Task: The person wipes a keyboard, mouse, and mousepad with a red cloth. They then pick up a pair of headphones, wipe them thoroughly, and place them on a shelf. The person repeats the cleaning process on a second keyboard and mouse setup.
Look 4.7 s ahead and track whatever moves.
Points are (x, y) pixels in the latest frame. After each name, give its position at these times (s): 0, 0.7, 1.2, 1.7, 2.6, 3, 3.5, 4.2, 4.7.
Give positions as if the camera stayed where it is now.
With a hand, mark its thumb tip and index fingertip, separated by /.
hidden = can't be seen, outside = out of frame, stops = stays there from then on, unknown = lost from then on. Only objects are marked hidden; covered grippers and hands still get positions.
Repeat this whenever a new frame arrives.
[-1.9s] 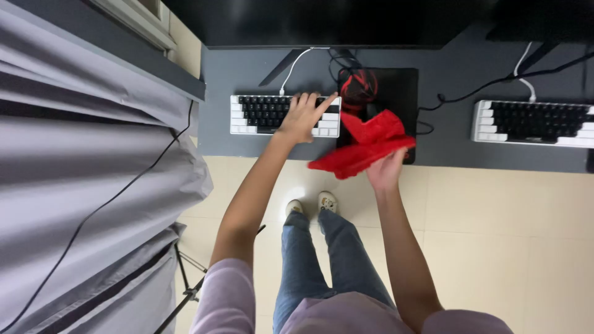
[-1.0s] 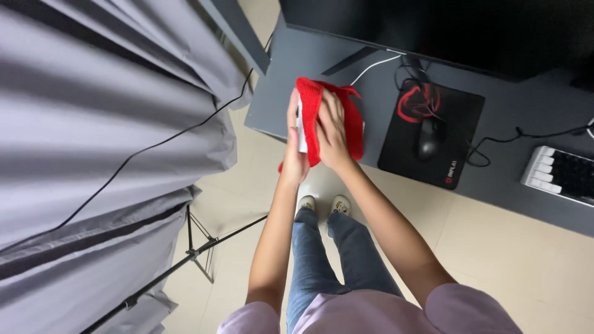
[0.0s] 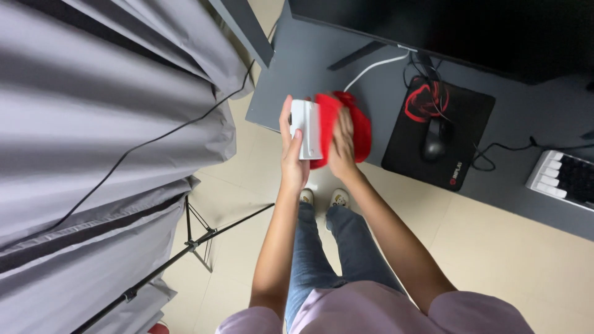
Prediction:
red cloth: (342, 128) (353, 132) (391, 145) (441, 162) (462, 145) (424, 116) (423, 112) (407, 105) (424, 121)
black and white keyboard: (310, 129) (346, 123) (414, 130) (374, 121) (421, 109) stops
white keyboard cable: (373, 66) (364, 67) (385, 69) (385, 63) (385, 63) (424, 56) (437, 73) (417, 66) (440, 50)
left hand: (299, 127)/(289, 99) (345, 162)/(313, 92) (381, 168)/(390, 98) (369, 151)/(406, 113) (414, 132)/(422, 104) (411, 84)/(418, 51) (419, 93)/(415, 89) (401, 85)/(404, 73) (435, 51)/(441, 52)
right hand: (328, 131)/(328, 105) (350, 129)/(355, 114) (388, 147)/(381, 134) (470, 163)/(462, 148) (478, 148)/(474, 129) (434, 111)/(433, 95) (445, 93)/(437, 83) (411, 77)/(414, 72) (392, 86)/(397, 68)

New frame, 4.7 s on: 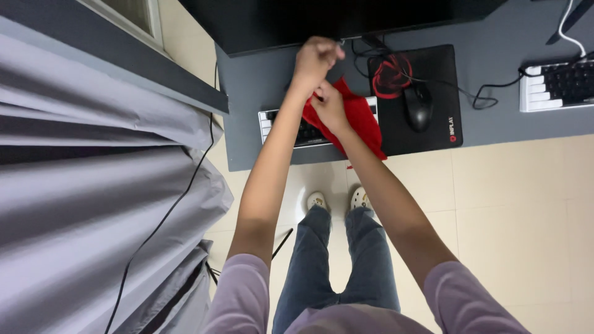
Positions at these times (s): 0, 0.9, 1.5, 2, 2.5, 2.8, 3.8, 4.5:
red cloth: (353, 116) (353, 115) (374, 135) (392, 155) (409, 157) (443, 137) (386, 127) (380, 143)
black wired mouse: (418, 106) (418, 106) (418, 106) (418, 106) (418, 106) (413, 102) hidden (410, 153)
white keyboard cable: (336, 48) (306, 59) (305, 59) (283, 69) stops
left hand: (332, 51)/(338, 49) (296, 68)/(297, 69) (313, 99)/(310, 88) (375, 138)/(374, 135) (380, 106)/(379, 105) (387, 111)/(356, 88) (384, 143)/(382, 126) (357, 141)/(352, 129)
right hand: (310, 96)/(306, 80) (311, 97)/(315, 89) (397, 129)/(387, 118) (426, 143)/(414, 130) (432, 154)/(427, 138) (458, 137)/(449, 120) (385, 126)/(380, 128) (377, 155)/(379, 126)

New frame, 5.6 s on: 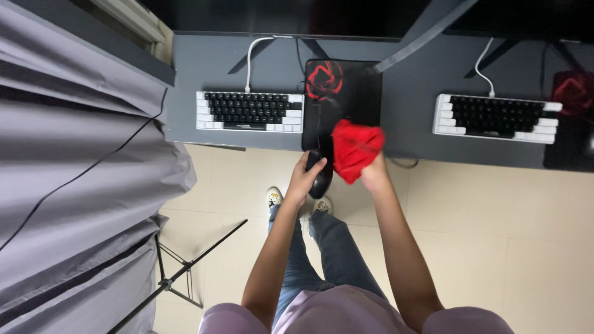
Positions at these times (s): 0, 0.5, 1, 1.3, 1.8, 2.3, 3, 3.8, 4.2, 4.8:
red cloth: (355, 148) (347, 180) (349, 183) (357, 174) (370, 176) (375, 167) (379, 137) (368, 122) (370, 132) (363, 120)
black wired mouse: (319, 173) (336, 149) (349, 156) (377, 143) (373, 150) (351, 151) (359, 154) (353, 165) (353, 138) (342, 143)
black headphone cable: (381, 68) (410, 146) (368, 88) (315, 168) (398, 68) stops
left hand: (324, 161)/(324, 156) (331, 138)/(337, 134) (336, 147)/(346, 132) (300, 148)/(313, 144) (323, 159)/(316, 143) (351, 148)/(352, 139) (369, 151)/(366, 141) (361, 134)/(367, 150) (349, 106)/(348, 102) (346, 116)/(347, 119)
right hand: (356, 147)/(355, 136) (346, 177)/(353, 158) (356, 166)/(354, 150) (383, 155)/(378, 144) (381, 160)/(379, 146) (399, 153)/(381, 147) (378, 128)/(372, 120) (372, 99)/(364, 96) (364, 102)/(357, 97) (352, 84)/(346, 86)

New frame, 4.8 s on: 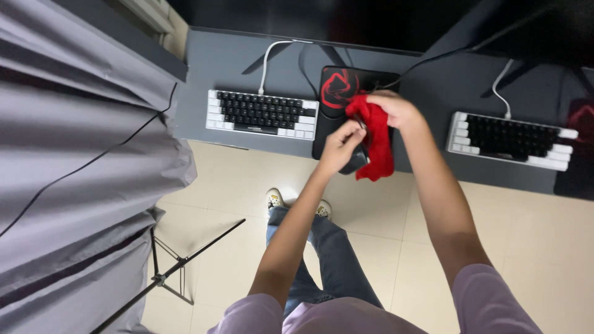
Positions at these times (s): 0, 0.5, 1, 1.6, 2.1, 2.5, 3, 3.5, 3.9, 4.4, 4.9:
red cloth: (374, 135) (360, 109) (377, 134) (386, 171) (364, 157) (363, 158) (370, 174) (328, 114) (305, 101) (313, 113) (307, 153)
black wired mouse: (354, 158) (354, 160) (346, 164) (364, 116) (369, 113) (363, 120) stops
black headphone cable: (404, 74) (404, 74) (404, 74) (404, 74) (471, 80) (394, 122) (357, 192) (261, 170) (187, 149) (247, 133) (294, 157)
left hand: (360, 131)/(361, 134) (362, 136)/(363, 135) (333, 131)/(346, 137) (376, 119)/(369, 101) (376, 108)/(378, 98) (319, 111)/(316, 108) (321, 161)/(323, 160) (293, 170)/(291, 166) (295, 170)/(293, 164) (284, 101)/(289, 91) (311, 80)/(312, 83)
right hand: (367, 98)/(360, 98) (350, 50)/(346, 47) (393, 100)/(386, 96) (401, 157)/(398, 147) (359, 144)/(383, 117) (361, 148)/(380, 117) (390, 169)/(378, 159) (373, 98)/(342, 84) (310, 46)/(301, 53) (313, 69)/(308, 73) (312, 139)/(304, 140)

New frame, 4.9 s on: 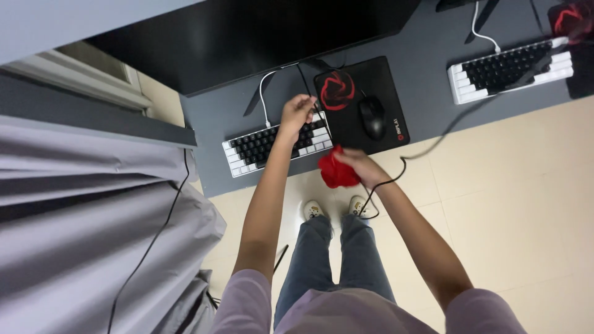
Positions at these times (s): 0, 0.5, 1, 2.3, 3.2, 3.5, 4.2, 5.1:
red cloth: (337, 168) (359, 181) (346, 186) (376, 205) (384, 185) (380, 183) (416, 139) (445, 87)
black headphone cable: (369, 195) (384, 182) (396, 194) (411, 188) (454, 176) (463, 160) (444, 164) (551, 184)
left hand: (314, 100)/(316, 102) (347, 144)/(355, 149) (317, 99)/(323, 96) (297, 119)/(308, 125) (379, 167)/(378, 162) (381, 176)/(379, 169) (365, 189)/(362, 186) (381, 153)/(378, 153)
right hand: (337, 154)/(330, 157) (354, 159)/(346, 161) (349, 184)/(341, 185) (386, 176)/(373, 179) (407, 174)/(393, 168) (390, 164)/(384, 158) (437, 111)/(427, 111) (455, 38)/(455, 40)

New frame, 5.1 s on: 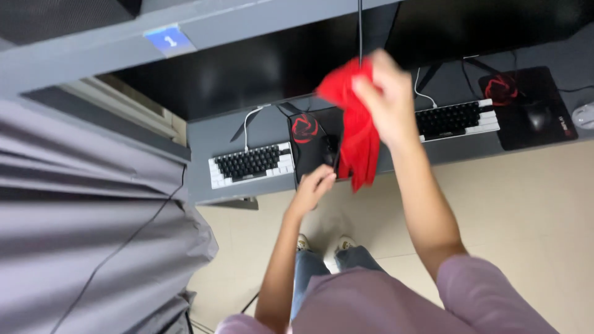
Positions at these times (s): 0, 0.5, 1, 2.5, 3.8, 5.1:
red cloth: (355, 116) (327, 44) (330, 89) (319, 190) (349, 209) (379, 179)
black over-ear headphones: hidden hidden outside (290, 136) (330, 203) (327, 164)
black headphone cable: (340, 153) (320, 115) (327, 142) (309, 238) (301, 202) (336, 232)
left hand: (333, 176)/(331, 177) (324, 169)/(320, 166) (299, 99)/(305, 98) (299, 154)/(320, 140) (338, 219)/(341, 195) (315, 196)/(307, 182)
right hand: (355, 81)/(357, 82) outside (346, 16)/(332, 32) (307, 159)/(298, 121) (332, 164)/(319, 150) (383, 136)/(362, 160)

